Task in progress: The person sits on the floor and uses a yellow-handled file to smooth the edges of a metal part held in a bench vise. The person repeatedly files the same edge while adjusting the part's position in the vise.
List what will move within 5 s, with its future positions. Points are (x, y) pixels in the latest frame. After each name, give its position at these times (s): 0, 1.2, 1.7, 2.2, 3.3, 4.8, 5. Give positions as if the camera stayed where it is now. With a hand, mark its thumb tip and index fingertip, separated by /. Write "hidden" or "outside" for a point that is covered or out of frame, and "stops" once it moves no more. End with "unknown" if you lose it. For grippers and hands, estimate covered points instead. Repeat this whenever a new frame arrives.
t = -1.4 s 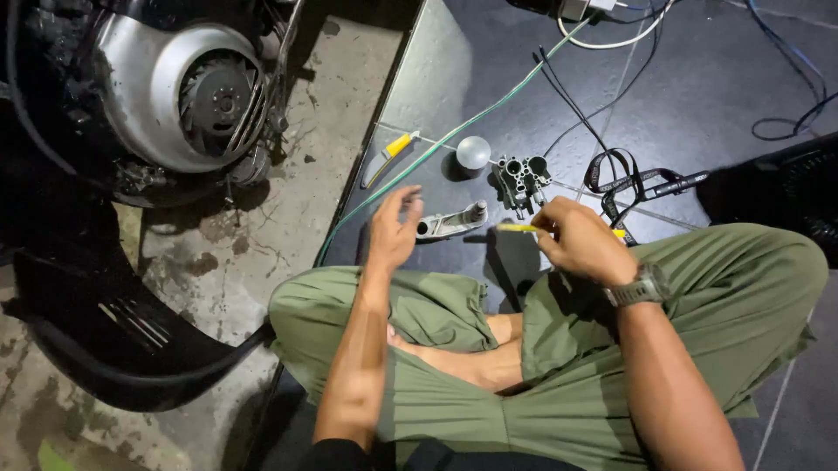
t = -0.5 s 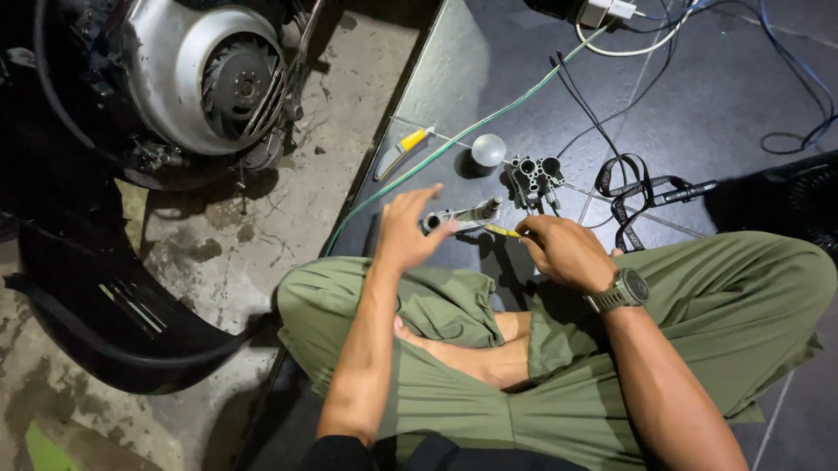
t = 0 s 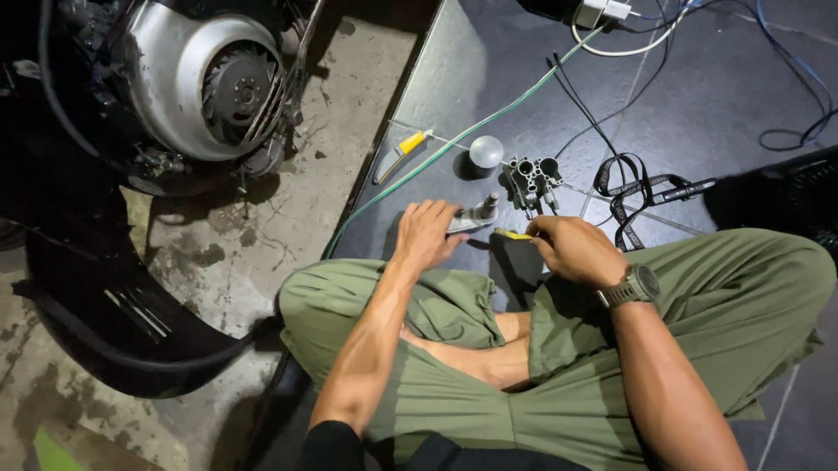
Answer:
yellow and white hand tool (file/brush): (516, 235) (508, 221) (503, 221) (503, 224) (506, 218) (488, 219) (483, 222)
left hand: (465, 242)/(461, 209) (459, 231)/(448, 220) (457, 230)/(450, 218) (457, 232)/(454, 215) (452, 262)/(434, 214) (447, 262)/(429, 223) (447, 262)/(428, 223)
right hand: (538, 244)/(535, 239) (524, 234)/(524, 227) (520, 236)/(519, 228) (521, 239)/(519, 231) (522, 233)/(522, 226) (500, 235)/(501, 231) (493, 239)/(496, 234)

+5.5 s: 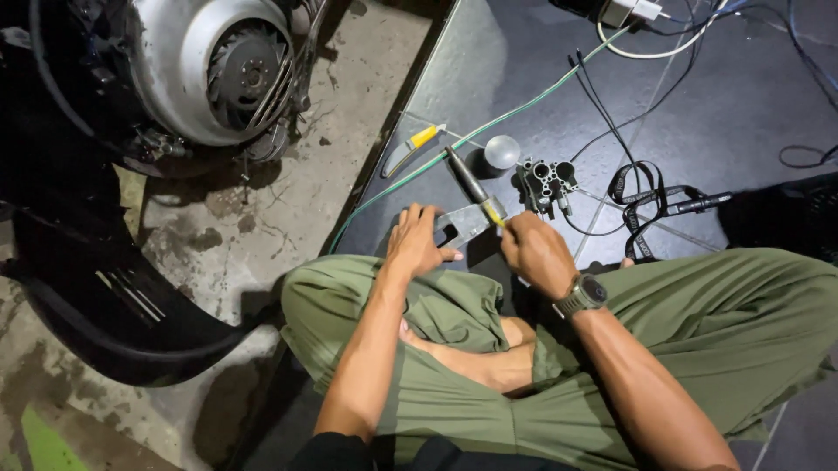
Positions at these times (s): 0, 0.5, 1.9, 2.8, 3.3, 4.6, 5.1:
yellow and white hand tool (file/brush): (495, 216) (498, 215) (515, 212) (509, 218) (501, 212) (474, 225) (489, 213)
right hand: (506, 233)/(508, 231) (506, 233)/(510, 230) (526, 226)/(525, 214) (528, 241)/(524, 235) (519, 237)/(518, 234) (491, 252)/(488, 243) (501, 245)/(499, 233)

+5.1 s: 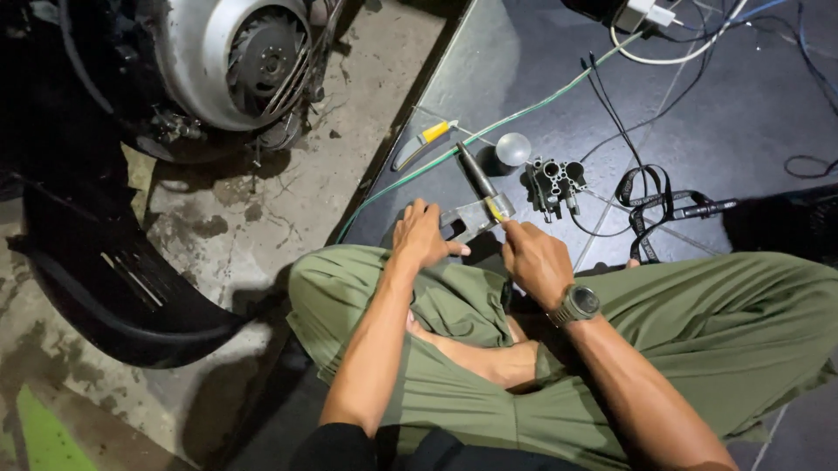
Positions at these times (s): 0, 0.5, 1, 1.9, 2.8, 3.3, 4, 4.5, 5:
yellow and white hand tool (file/brush): (496, 212) (482, 222) (469, 227) (487, 215) (489, 218) (473, 228) (473, 228) (486, 221) (500, 212)
right hand: (508, 244)/(505, 232) (492, 250)/(490, 236) (484, 259)/(480, 243) (499, 244)/(498, 231) (501, 249)/(499, 237) (487, 261)/(484, 246) (487, 261)/(483, 246) (497, 252)/(496, 237) (508, 244)/(509, 232)

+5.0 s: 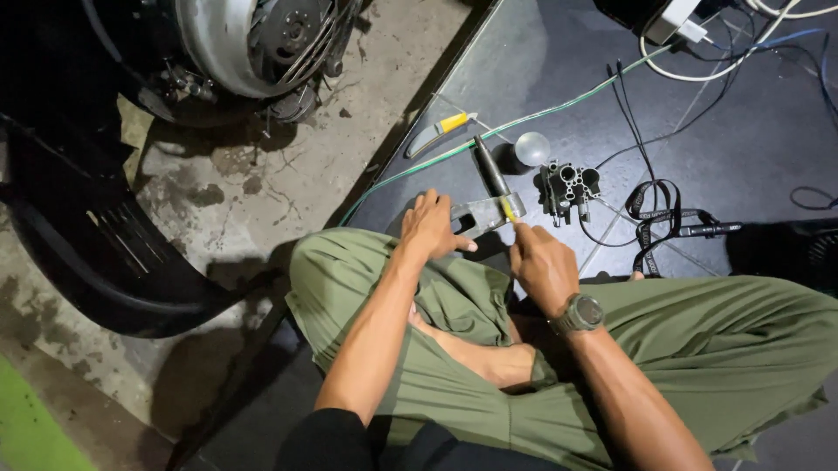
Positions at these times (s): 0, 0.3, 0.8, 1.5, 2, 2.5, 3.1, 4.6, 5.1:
yellow and white hand tool (file/brush): (509, 212) (504, 213) (505, 211) (498, 214) (500, 223) (490, 215) (487, 226) (477, 221) (480, 226)
right hand: (514, 244)/(516, 233) (511, 243)/(510, 230) (511, 243)/(512, 230) (505, 245)/(507, 235) (507, 254)/(507, 241) (499, 245)/(499, 234) (497, 259)/(496, 243) (489, 256)/(487, 238) (491, 261)/(488, 240)

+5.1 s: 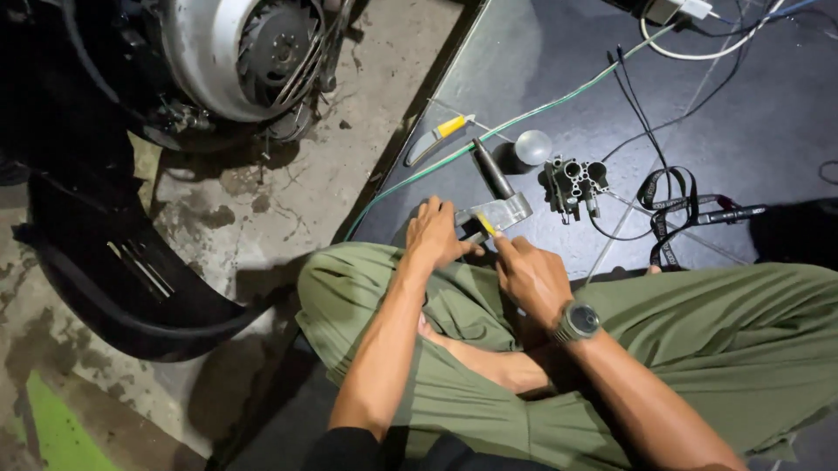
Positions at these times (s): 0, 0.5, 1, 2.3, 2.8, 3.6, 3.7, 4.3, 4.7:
yellow and white hand tool (file/brush): (488, 226) (481, 214) (487, 211) (499, 218) (500, 213) (502, 205) (503, 204) (509, 208) (515, 205)
right hand: (502, 261)/(498, 240) (494, 246)/(491, 228) (499, 242)/(500, 232) (513, 249)/(512, 240) (512, 244)/(512, 236) (515, 234)/(515, 231) (516, 231)/(515, 227) (525, 236)/(522, 231) (528, 233)/(527, 232)

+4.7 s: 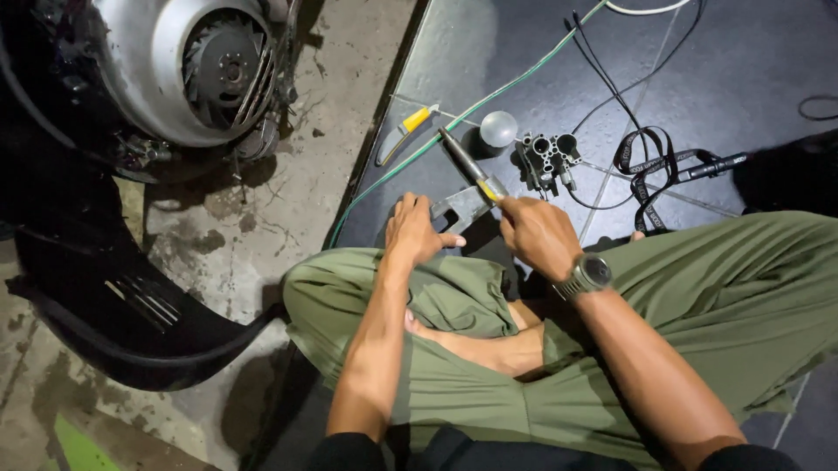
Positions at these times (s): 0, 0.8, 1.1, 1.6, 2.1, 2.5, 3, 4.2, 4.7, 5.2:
yellow and white hand tool (file/brush): (490, 192) (492, 188) (499, 190) (505, 191) (511, 193) (511, 189) (504, 180) (502, 187) (499, 185) (492, 195)
right hand: (506, 219)/(506, 218) (510, 212)/(510, 212) (517, 211)/(514, 212) (522, 208)/(520, 203) (530, 214)/(526, 208) (531, 207)/(524, 201) (521, 198)/(515, 192) (518, 210)/(516, 208) (513, 209)/(519, 209) (506, 219)/(514, 221)

